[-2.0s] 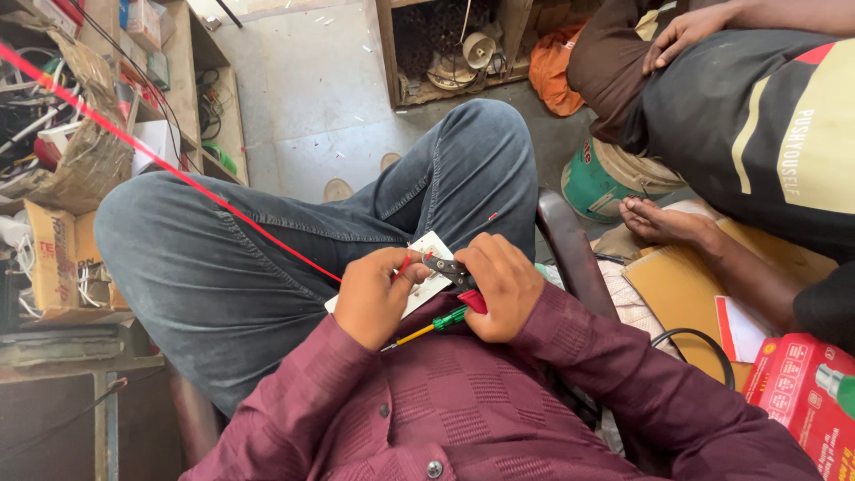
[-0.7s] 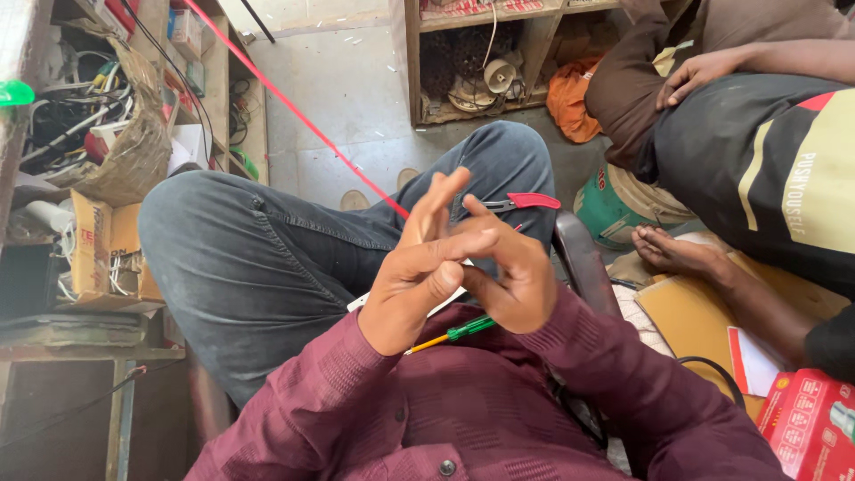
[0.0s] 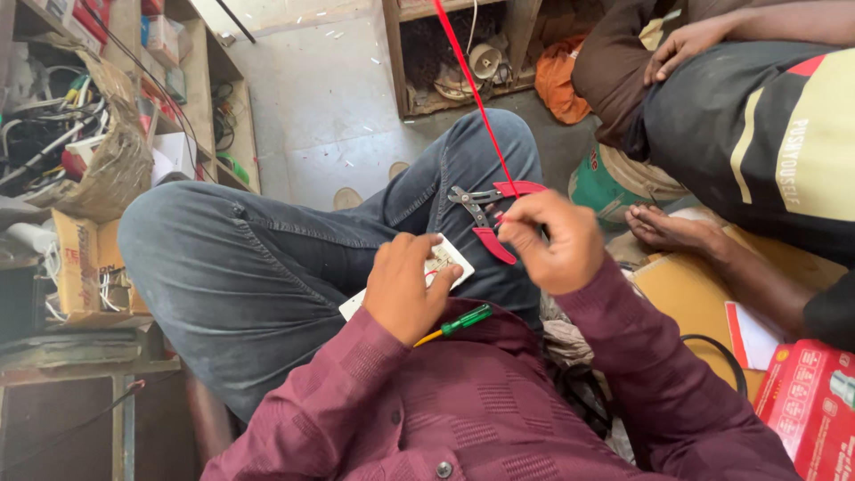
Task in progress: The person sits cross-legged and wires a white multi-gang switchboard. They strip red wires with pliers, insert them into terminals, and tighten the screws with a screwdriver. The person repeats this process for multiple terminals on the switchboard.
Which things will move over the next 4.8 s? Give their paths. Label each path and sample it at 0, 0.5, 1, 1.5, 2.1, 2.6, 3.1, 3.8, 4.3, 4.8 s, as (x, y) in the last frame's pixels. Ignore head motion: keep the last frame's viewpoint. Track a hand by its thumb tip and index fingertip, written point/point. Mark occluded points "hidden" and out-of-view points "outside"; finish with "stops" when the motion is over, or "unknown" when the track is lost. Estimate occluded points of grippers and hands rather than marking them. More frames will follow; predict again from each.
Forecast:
white switchboard: (438, 265) (384, 316) stops
long red wire: (481, 110) (329, 144) (318, 156) (280, 149) (232, 129) (284, 132) (260, 133) (274, 139) (302, 143) (290, 147)
left hand: (457, 268)/(441, 243) (390, 283)/(392, 276) (361, 301)/(356, 289) (364, 305)/(362, 294) (368, 303)/(367, 294) (350, 314)/(374, 283) (370, 309)/(364, 291) (356, 312)/(346, 289) (360, 301)/(353, 288) (357, 299)/(368, 317)
right hand: (503, 223)/(512, 216) (419, 268)/(410, 258) (383, 296)/(383, 283) (384, 304)/(384, 290) (379, 312)/(376, 298) (388, 301)/(385, 292) (387, 302)/(386, 294) (389, 295)/(386, 289) stops

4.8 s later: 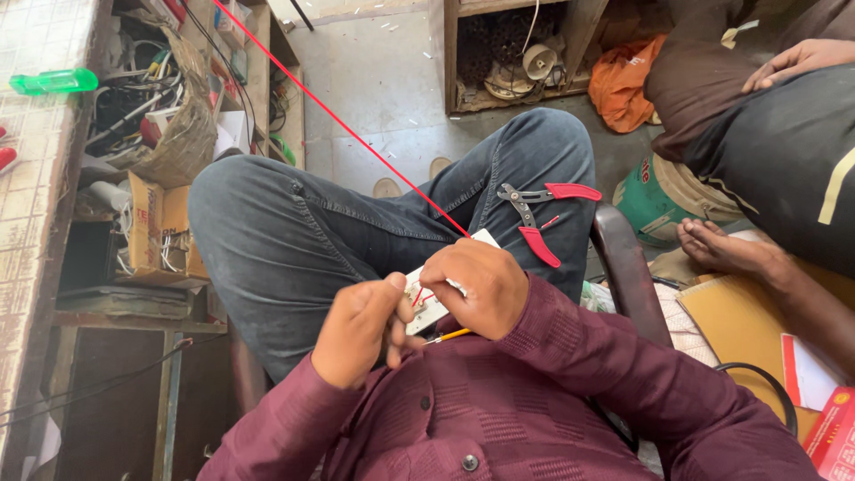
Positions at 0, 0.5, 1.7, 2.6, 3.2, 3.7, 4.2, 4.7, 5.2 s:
white switchboard: (425, 302) (425, 302) (425, 302) (443, 279) stops
long red wire: (350, 131) (370, 132) (281, 156) (333, 171) (322, 170) (338, 166) (344, 159) (329, 151) (288, 171)
left hand: (397, 286)/(406, 305) (407, 285)/(413, 304) (489, 273)/(482, 267) (486, 292)/(482, 283) (485, 294)/(488, 271) (489, 298)/(486, 287) (488, 297)/(486, 288) (494, 300)/(493, 281) (485, 292)/(478, 281)
right hand: (431, 286)/(431, 279) (431, 291)/(432, 286) (501, 268)/(501, 261) (501, 276)/(506, 268) (509, 274)/(500, 266) (506, 282)/(503, 267) (509, 283)/(504, 268) (507, 282)/(502, 272) (501, 279)/(500, 269)

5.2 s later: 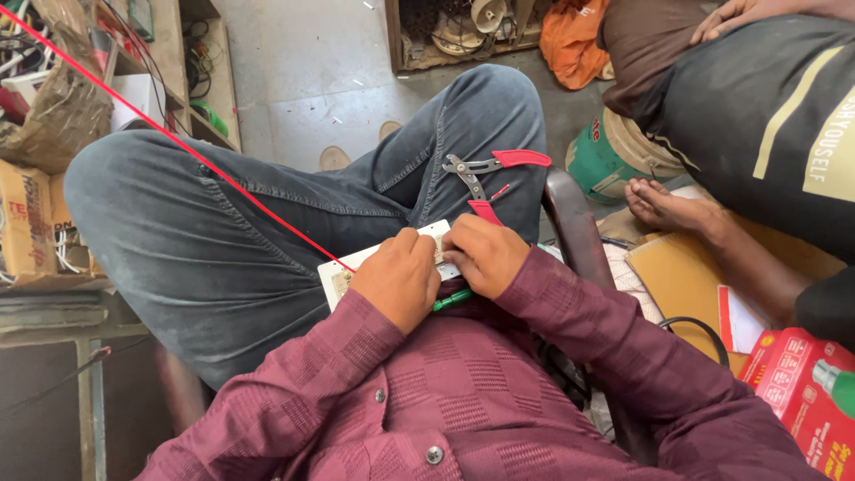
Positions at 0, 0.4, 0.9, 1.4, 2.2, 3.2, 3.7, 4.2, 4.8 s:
white switchboard: (381, 262) (375, 266) (381, 266) (388, 263) stops
green-handled screwdriver with yellow shaft: (446, 302) (446, 302) (446, 302) (446, 302) (446, 302) (446, 302) (446, 302) (446, 302) (517, 238)
long red wire: (187, 148) (237, 147) (238, 140) (228, 127) (223, 150) (216, 138) (209, 127) (218, 126) (243, 132)
left hand: (433, 272)/(424, 261) (436, 276)/(432, 258) (439, 278)/(436, 265) (445, 270)/(445, 253) (442, 263)/(435, 257) (441, 267)/(435, 256) (438, 264)/(431, 256) (443, 264)/(443, 258) (451, 257)/(452, 247)
right hand: (450, 256)/(448, 246) (454, 254)/(448, 242) (455, 256)/(447, 246) (457, 260)/(452, 246) (468, 299)/(473, 281) (459, 259)/(455, 247) (454, 254)/(449, 245) (478, 273)/(474, 263) (553, 237)/(551, 223)

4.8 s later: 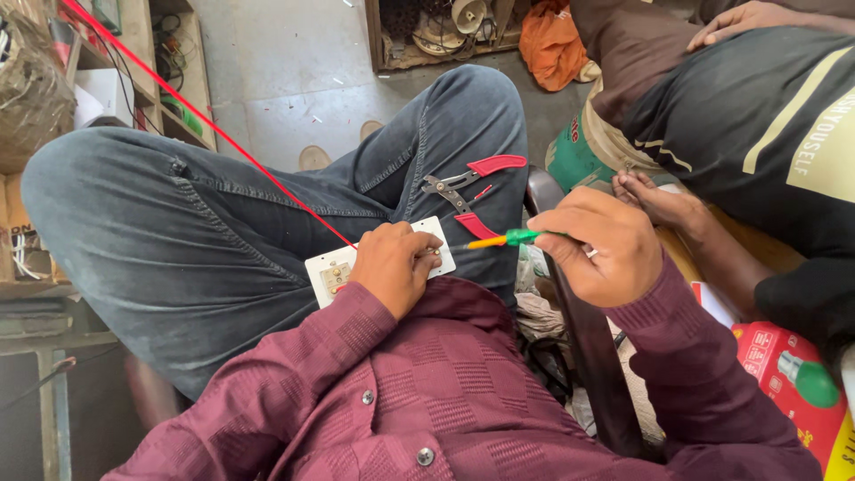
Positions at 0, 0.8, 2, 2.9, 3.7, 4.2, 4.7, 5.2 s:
white switchboard: (379, 262) (377, 262) (362, 266) (359, 270) (390, 271) (413, 261) (410, 256) (399, 258)
green-handled screwdriver with yellow shaft: (505, 239) (464, 250) hidden hidden (479, 285) (419, 313) stops
long red wire: (220, 131) (213, 125) (250, 182) (241, 170) (143, 126) (175, 92) (165, 138) (154, 143)
left hand: (437, 259)/(438, 249) (434, 260)/(437, 257) (420, 270)/(422, 262) (423, 266)/(425, 261) (349, 262)/(348, 245) (416, 222)/(401, 227) (376, 265)/(384, 227) (401, 269)/(401, 262)
right hand: (539, 238)/(538, 224) (473, 256)/(482, 233) (467, 297)/(478, 275) (472, 282)/(479, 268) (529, 300)/(514, 290) (447, 270)/(450, 228) (480, 215)/(476, 221) (497, 217)/(481, 218)

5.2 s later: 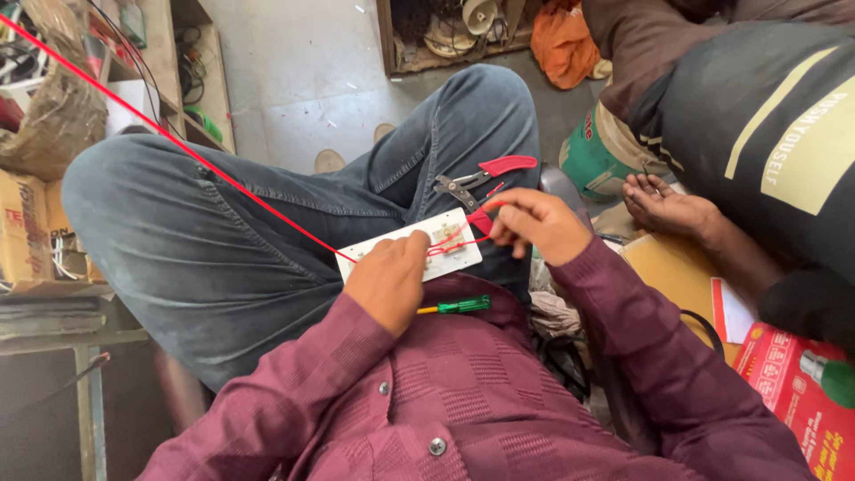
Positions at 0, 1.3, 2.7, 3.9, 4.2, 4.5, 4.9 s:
red-handled wire stripper pliers: (477, 186) (477, 186) (495, 279) (504, 291) (495, 245) (481, 253) (487, 247)
long red wire: (187, 150) (187, 166) (180, 144) (195, 92) (440, 268) (438, 266) (448, 276)
left hand: (416, 264)/(416, 257) (379, 269)/(388, 258) (381, 236)/(374, 197) (401, 249)/(430, 235) (418, 224)/(423, 219) (411, 221)/(425, 212) (420, 231)/(419, 200)
right hand: (509, 213)/(493, 215) (523, 194)/(510, 158) (496, 288)/(476, 235) (507, 315)/(463, 255) (509, 268)/(485, 196) (495, 279)/(469, 208) (497, 281)/(475, 205)

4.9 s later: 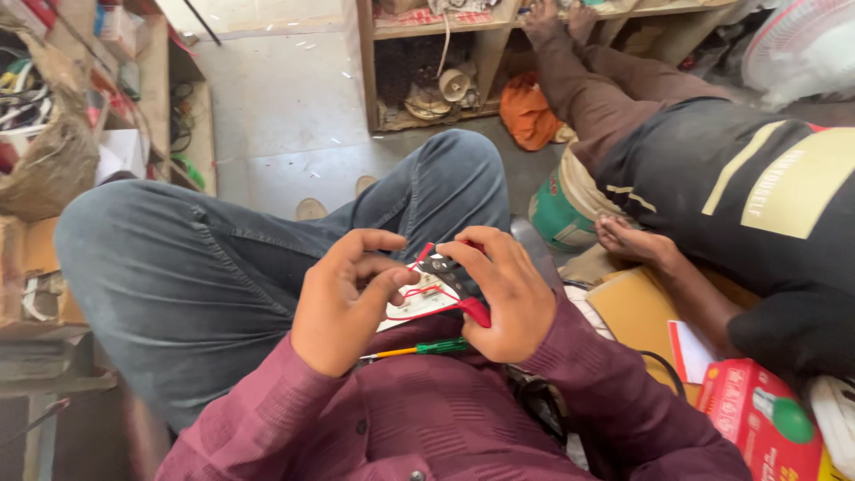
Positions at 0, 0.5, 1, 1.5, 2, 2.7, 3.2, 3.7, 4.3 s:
white switchboard: (419, 297) (419, 297) (419, 297) (419, 297) (419, 297) (386, 327) (389, 322) (416, 332) (477, 271)
red-handled wire stripper pliers: (460, 286) (453, 290) (428, 285) (485, 175) (525, 234) stops
long red wire: (425, 314) (414, 260) (413, 248) (409, 307) (407, 327) (452, 261) (402, 132) (407, 170) (470, 162)
left hand: (399, 272)/(399, 244) (400, 273)/(405, 264) (413, 282)/(400, 267) (437, 352)/(388, 354) (408, 299)/(409, 270) (477, 195)/(406, 205) outside unknown
right hand: (470, 318)/(449, 248) (466, 310)/(447, 244) (446, 312)/(441, 256) (468, 223)/(469, 172) (425, 298)/(393, 275) (488, 238)/(432, 247) (482, 34)/(424, 23) (446, 32)/(383, 72) (451, 59)/(419, 86)

